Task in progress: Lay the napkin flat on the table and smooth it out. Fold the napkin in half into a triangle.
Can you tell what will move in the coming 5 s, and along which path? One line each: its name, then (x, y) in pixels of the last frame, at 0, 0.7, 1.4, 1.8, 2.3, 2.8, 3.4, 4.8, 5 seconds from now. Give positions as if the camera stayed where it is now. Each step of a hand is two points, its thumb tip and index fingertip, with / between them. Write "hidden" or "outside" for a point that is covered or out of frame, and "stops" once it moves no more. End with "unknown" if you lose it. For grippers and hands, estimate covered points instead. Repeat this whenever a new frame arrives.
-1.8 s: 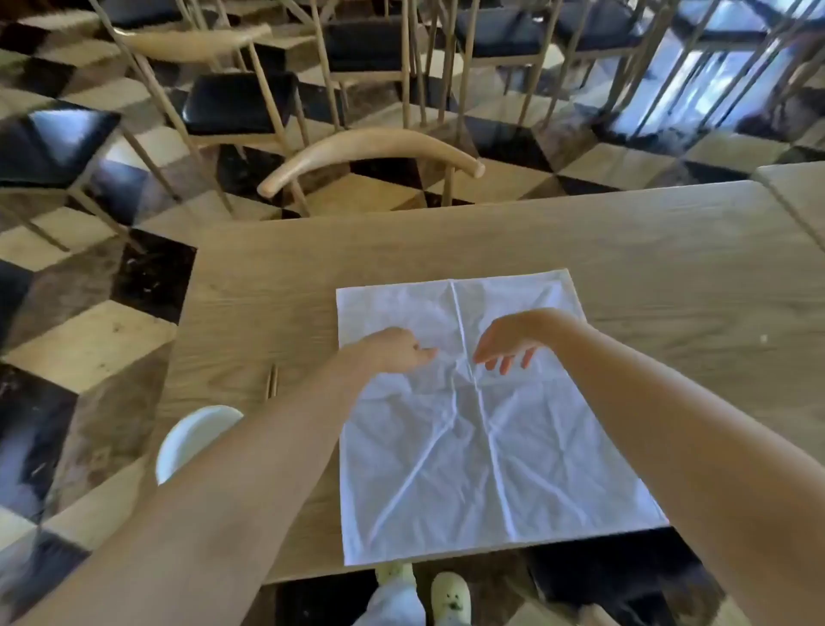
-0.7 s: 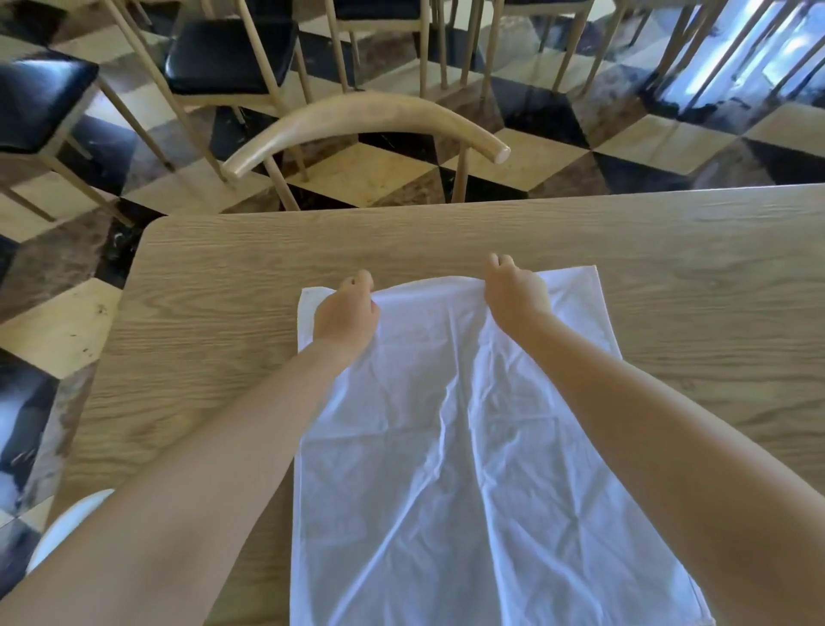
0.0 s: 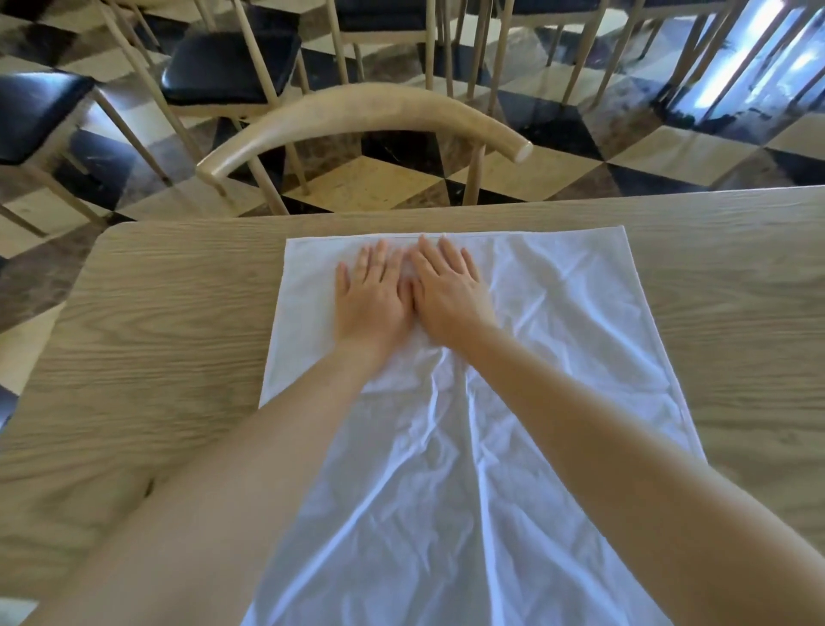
white cloth napkin: (467, 394) (467, 394) (467, 394) (467, 394) (467, 394) (467, 394) (466, 407) (403, 361) (403, 364)
left hand: (404, 274)/(395, 241) (402, 315)/(379, 275) (357, 395)/(322, 342) (423, 431)/(401, 381) (356, 524)/(318, 452) (302, 575)/(272, 498) outside/(623, 569) (284, 274)/(292, 276) (288, 272)/(295, 280)
right hand: (414, 277)/(414, 246) (492, 284)/(511, 252) (549, 389)/(561, 337) (473, 414)/(497, 366) (530, 512)/(544, 444) (654, 596)/(639, 506) outside (309, 234)/(311, 244) (312, 242)/(313, 248)

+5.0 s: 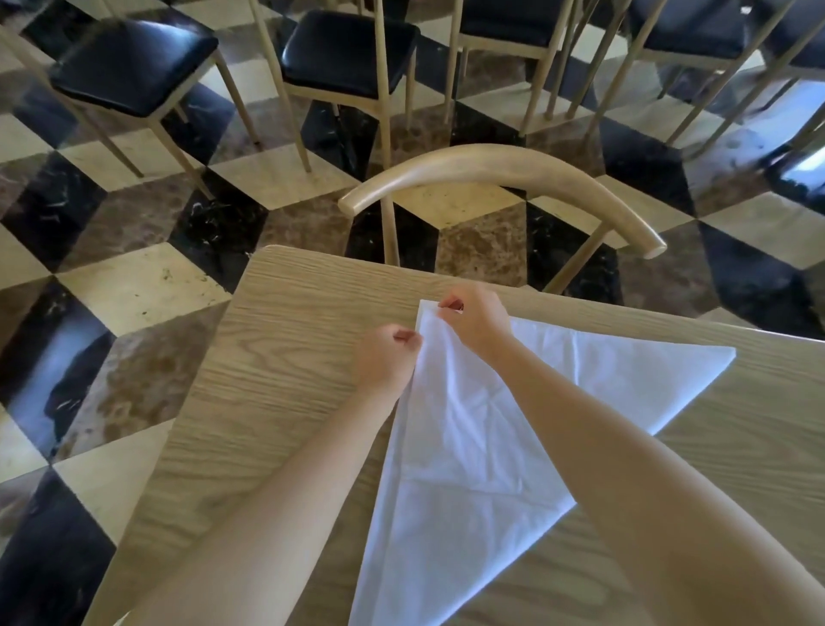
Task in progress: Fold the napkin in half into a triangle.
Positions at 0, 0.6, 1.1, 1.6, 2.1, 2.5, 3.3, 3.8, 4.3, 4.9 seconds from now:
white cloth napkin: (496, 432) (497, 428) (502, 426) (507, 422) (497, 435) (495, 436) (500, 416) stops
left hand: (423, 337)/(424, 343) (417, 339)/(418, 336) (411, 411)/(406, 392) outside/(363, 607) outside outside (425, 587)/(414, 529) (433, 570)/(397, 510) (419, 606)/(379, 540) (418, 611)/(376, 540)
right hand: (444, 308)/(441, 311) (445, 303)/(439, 307) (441, 398)/(437, 367) (416, 421)/(417, 380) (437, 438)/(410, 445) (432, 434)/(411, 435) (422, 390)/(421, 345) (416, 357)/(420, 314) (408, 456)/(405, 399) (508, 423)/(503, 373)

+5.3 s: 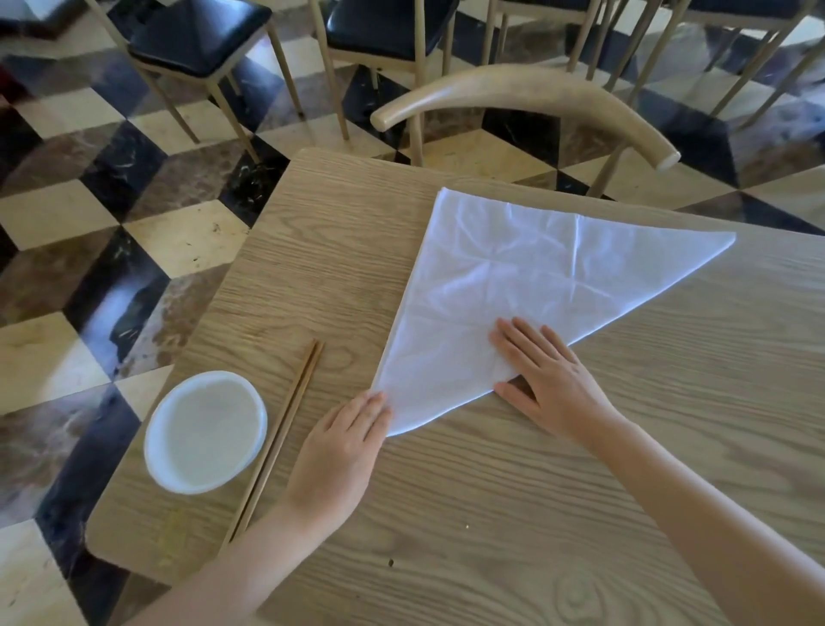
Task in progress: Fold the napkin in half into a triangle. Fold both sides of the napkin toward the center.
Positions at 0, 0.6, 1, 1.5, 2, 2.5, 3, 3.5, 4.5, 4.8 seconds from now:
white cloth napkin: (505, 290) (527, 270) (531, 274) (537, 274) (542, 287) (551, 318) (536, 324) (505, 357) (504, 348) (509, 347)
left hand: (361, 438)/(388, 415) (426, 214)/(427, 219) (454, 212)/(438, 215) (488, 250)/(492, 220) (496, 294)/(489, 245) (469, 333)/(448, 289) (423, 326)/(422, 335) (395, 387)/(389, 393) (393, 283)/(393, 275) (416, 297)/(415, 278)
right hand: (497, 383)/(496, 335) (530, 334)/(529, 338) (541, 319)/(542, 328) (539, 329)/(549, 330) (556, 341)/(560, 346) (576, 395)/(580, 398) (615, 383)/(635, 368) (644, 346)/(644, 342) (508, 378)/(506, 383) (518, 367)/(515, 369)

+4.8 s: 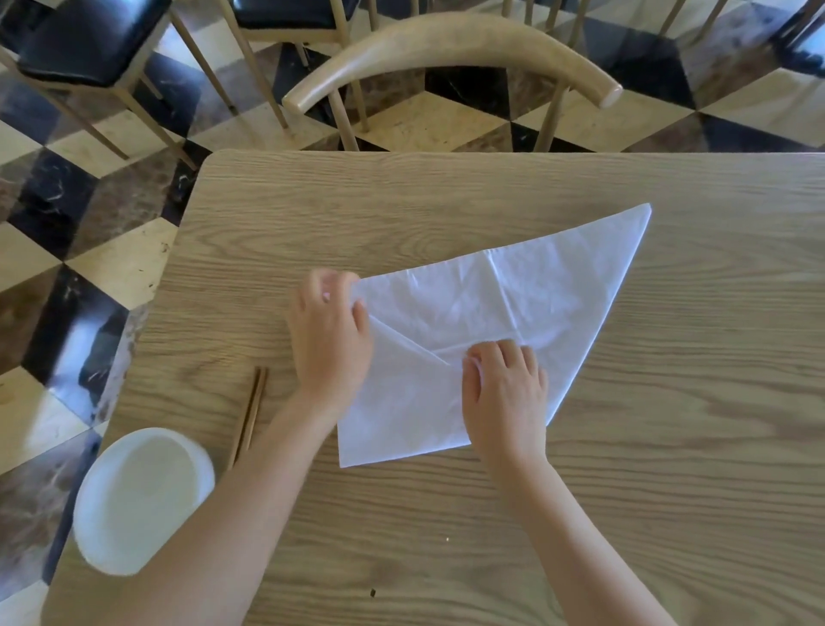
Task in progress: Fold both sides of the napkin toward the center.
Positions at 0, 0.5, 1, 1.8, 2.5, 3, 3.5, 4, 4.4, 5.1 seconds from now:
white cloth napkin: (464, 338) (456, 340) (456, 340) (465, 343) (430, 350) (426, 352) stops
left hand: (354, 303)/(350, 281) (444, 371)/(410, 323) (444, 365)/(417, 321) (512, 382)/(506, 341) (389, 247)/(394, 242) (361, 284)/(369, 266) (358, 286)/(364, 273) (351, 280)/(353, 268) (340, 282)/(341, 263) (420, 316)/(409, 268)
right hand: (475, 359)/(474, 361) (503, 255)/(512, 216) (509, 324)/(515, 280) (596, 271)/(618, 265) (442, 311)/(432, 302) (528, 394)/(530, 378) (541, 408)/(539, 402) (545, 424)/(547, 415) (548, 424)/(547, 423) (489, 386)/(512, 340)

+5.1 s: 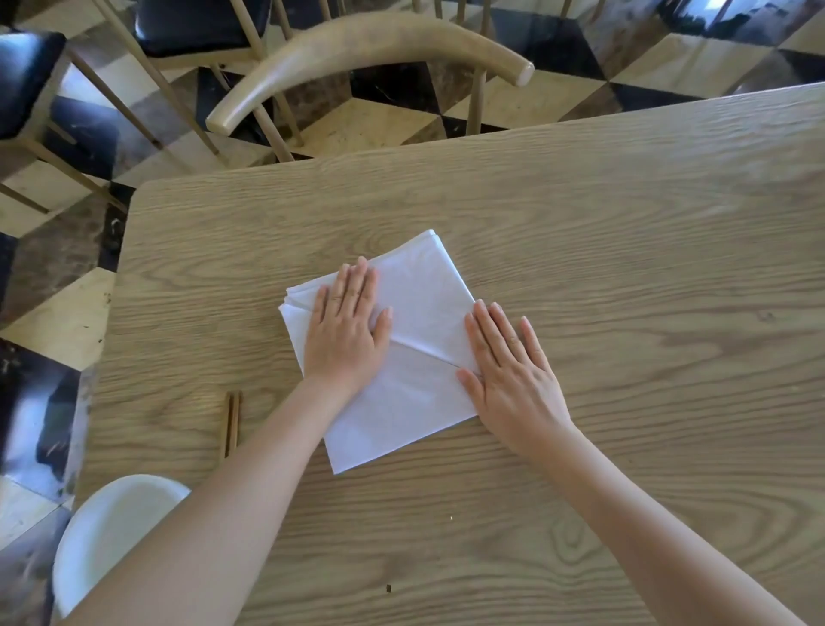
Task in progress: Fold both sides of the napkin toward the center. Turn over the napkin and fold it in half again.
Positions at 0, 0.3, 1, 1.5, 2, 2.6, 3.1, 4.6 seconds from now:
white cloth napkin: (391, 348) (391, 348) (391, 348) (391, 348) (400, 349) (387, 351) (567, 578) (448, 344)
left hand: (384, 311)/(365, 267) (467, 315)/(464, 283) (460, 300)/(445, 260) (381, 306)/(361, 263) (502, 402)/(487, 369) (457, 359)/(464, 344) (500, 411)/(548, 351) (351, 369)/(351, 351)
right hand: (463, 364)/(477, 317) (461, 360)/(475, 317) (493, 401)/(501, 343) (498, 409)/(487, 364) (521, 382)/(508, 376) (485, 346)/(468, 320) (538, 335)/(555, 358) (539, 310)/(545, 304)

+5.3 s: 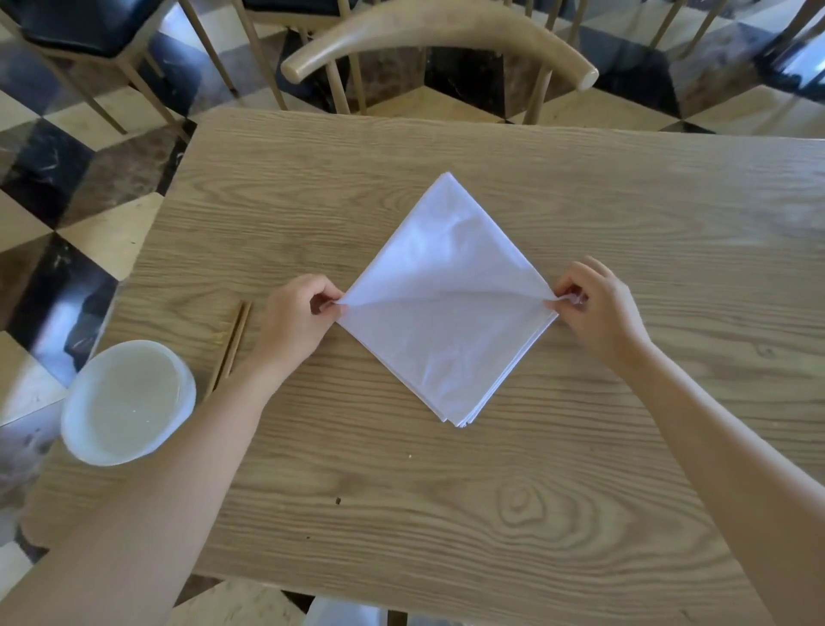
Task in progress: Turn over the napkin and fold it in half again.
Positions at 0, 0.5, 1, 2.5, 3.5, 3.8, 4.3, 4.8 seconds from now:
white cloth napkin: (450, 302) (451, 346) (452, 344) (450, 341) (450, 341) (450, 342) (452, 343) (448, 335)
left hand: (340, 309)/(341, 307) (322, 314)/(339, 310) (337, 321)/(342, 309) (454, 369)/(427, 330) (410, 330)/(389, 284) (457, 366)/(431, 325) (460, 366)/(425, 319) (468, 338)/(414, 300)
right hand: (558, 308)/(561, 303) (574, 314)/(556, 312) (572, 309)/(557, 304) (537, 291)/(537, 254) (449, 328)/(452, 296) (452, 297)/(455, 295) (439, 308)/(442, 304) (424, 302)/(427, 299)

